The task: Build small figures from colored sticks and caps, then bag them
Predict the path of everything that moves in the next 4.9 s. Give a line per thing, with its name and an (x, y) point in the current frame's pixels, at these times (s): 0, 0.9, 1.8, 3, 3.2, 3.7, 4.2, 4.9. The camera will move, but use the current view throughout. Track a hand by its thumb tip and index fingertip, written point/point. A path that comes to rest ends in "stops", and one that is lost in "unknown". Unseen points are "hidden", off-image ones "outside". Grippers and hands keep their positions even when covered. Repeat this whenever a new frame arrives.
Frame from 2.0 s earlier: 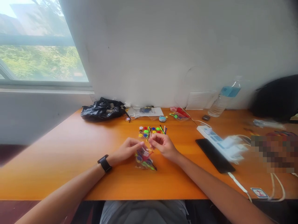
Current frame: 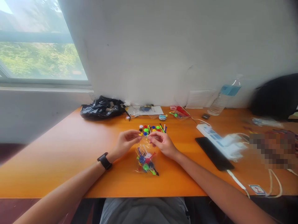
clear plastic bag of colored figures: (146, 159) (145, 162) (147, 156) (146, 153) (145, 153) (145, 154) (146, 157) (146, 154)
left hand: (142, 139)/(141, 135) (146, 141)/(145, 142) (140, 134)/(139, 140) (141, 138)/(142, 136) (139, 136)/(141, 136) (143, 138)/(142, 134) (145, 141)/(144, 140) (144, 139)/(142, 139)
right hand: (149, 138)/(149, 137) (147, 142)/(146, 144) (153, 133)/(152, 139) (152, 138)/(147, 136) (153, 138)/(148, 136) (152, 138)/(147, 137) (147, 140)/(147, 142) (150, 138)/(148, 137)

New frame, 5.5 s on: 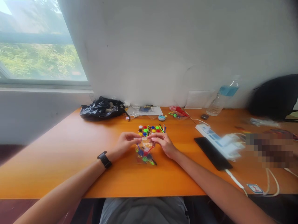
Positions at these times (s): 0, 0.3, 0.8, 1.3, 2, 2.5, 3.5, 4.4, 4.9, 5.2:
clear plastic bag of colored figures: (146, 152) (145, 154) (145, 154) (145, 150) (160, 122) (174, 113) stops
left hand: (142, 139)/(143, 139) (144, 140)/(145, 138) (143, 139)/(141, 143) (141, 138)/(139, 141) (137, 130)/(139, 137) (140, 133)/(140, 141) (134, 130)/(138, 134) (138, 132)/(139, 138) (140, 139)/(141, 132) (138, 133)/(138, 128)
right hand: (152, 138)/(148, 138) (147, 140)/(146, 143) (147, 140)/(144, 140) (150, 136)/(146, 139) (165, 122)/(163, 123) (170, 119)/(169, 122) (164, 129)/(160, 126) stops

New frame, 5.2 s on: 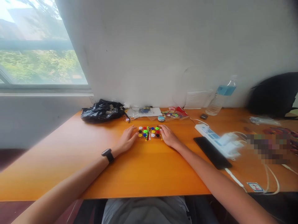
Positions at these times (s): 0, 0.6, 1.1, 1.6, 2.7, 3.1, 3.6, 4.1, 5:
white stick: (150, 133) (150, 133) (150, 133) (150, 133) (151, 131) (150, 135) (147, 144) (147, 139) (147, 145)
white round cap: (141, 128) hidden hidden hidden hidden hidden (144, 144) (147, 149) (147, 148)
left hand: (138, 133)/(138, 129) (141, 131)/(145, 128) (140, 130)/(144, 129) (140, 130)/(144, 129) (137, 127)/(139, 127) (138, 129)/(141, 127) (145, 145)/(146, 145) (147, 150)/(146, 143) (147, 147)/(144, 148)
right hand: (161, 129)/(157, 126) (151, 137)/(147, 136) (150, 137)/(147, 136) (151, 136)/(148, 137) (154, 134)/(148, 131) (152, 138)/(147, 137) (151, 147)/(150, 149) (153, 140)/(148, 140) (149, 146)/(149, 146)

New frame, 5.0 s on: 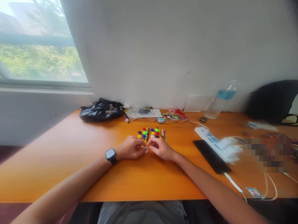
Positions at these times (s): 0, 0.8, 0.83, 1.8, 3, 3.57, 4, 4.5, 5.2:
left hand: (146, 149)/(143, 150) (145, 150)/(144, 152) (145, 150)/(144, 152) (145, 151)/(142, 153) (143, 141)/(143, 142) (143, 140)/(141, 144) (144, 141)/(143, 144) (144, 141)/(142, 145) (145, 143)/(149, 141)
right hand: (148, 148)/(148, 148) (148, 149)/(150, 151) (148, 149)/(150, 150) (148, 150)/(151, 150) (151, 140)/(153, 143) (148, 142)/(151, 147) (150, 140)/(151, 145) (150, 139)/(148, 140) (152, 137)/(151, 141)

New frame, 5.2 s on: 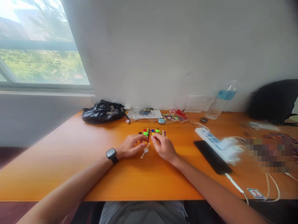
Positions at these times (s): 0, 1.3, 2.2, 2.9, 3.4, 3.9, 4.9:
white stick: (145, 151) hidden (151, 157) (140, 140) (134, 130) stops
white round cap: (146, 150) hidden hidden hidden (131, 132) hidden hidden
left hand: (146, 144)/(149, 142) (149, 174)/(154, 158) (152, 160)/(149, 157) (141, 137)/(133, 141) (132, 134)/(135, 130) (138, 136)/(141, 133) (143, 144)/(147, 141)
right hand: (152, 138)/(152, 142) (155, 135)/(153, 142) (153, 137)/(153, 145) (152, 138)/(154, 146) (149, 145)/(150, 147) (149, 148)/(146, 143) (146, 148)/(144, 140)

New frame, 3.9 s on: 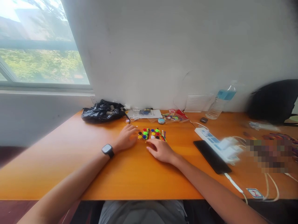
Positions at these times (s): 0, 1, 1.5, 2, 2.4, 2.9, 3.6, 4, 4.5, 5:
blue stick: hidden (147, 136) (147, 137) (144, 143) (142, 147) (145, 154) (143, 146) (142, 145) (143, 143) (144, 142)
green stick: (148, 134) (148, 134) (148, 134) (145, 138) (141, 143) stops
left hand: (137, 136)/(141, 133) (142, 143)/(146, 141) (142, 142)/(146, 140) (142, 140)/(146, 140) (142, 139)/(145, 137) (143, 139)/(141, 138) (146, 142)/(146, 139) (149, 144)/(149, 140) stops
right hand: (148, 147)/(146, 143) (146, 148)/(144, 140) (146, 149)/(145, 145) (145, 154)/(144, 153) (145, 155)/(145, 157) (148, 152)/(146, 156) (148, 146)/(147, 148) (149, 145)/(148, 146) (150, 144)/(145, 144) (150, 143)/(146, 143)

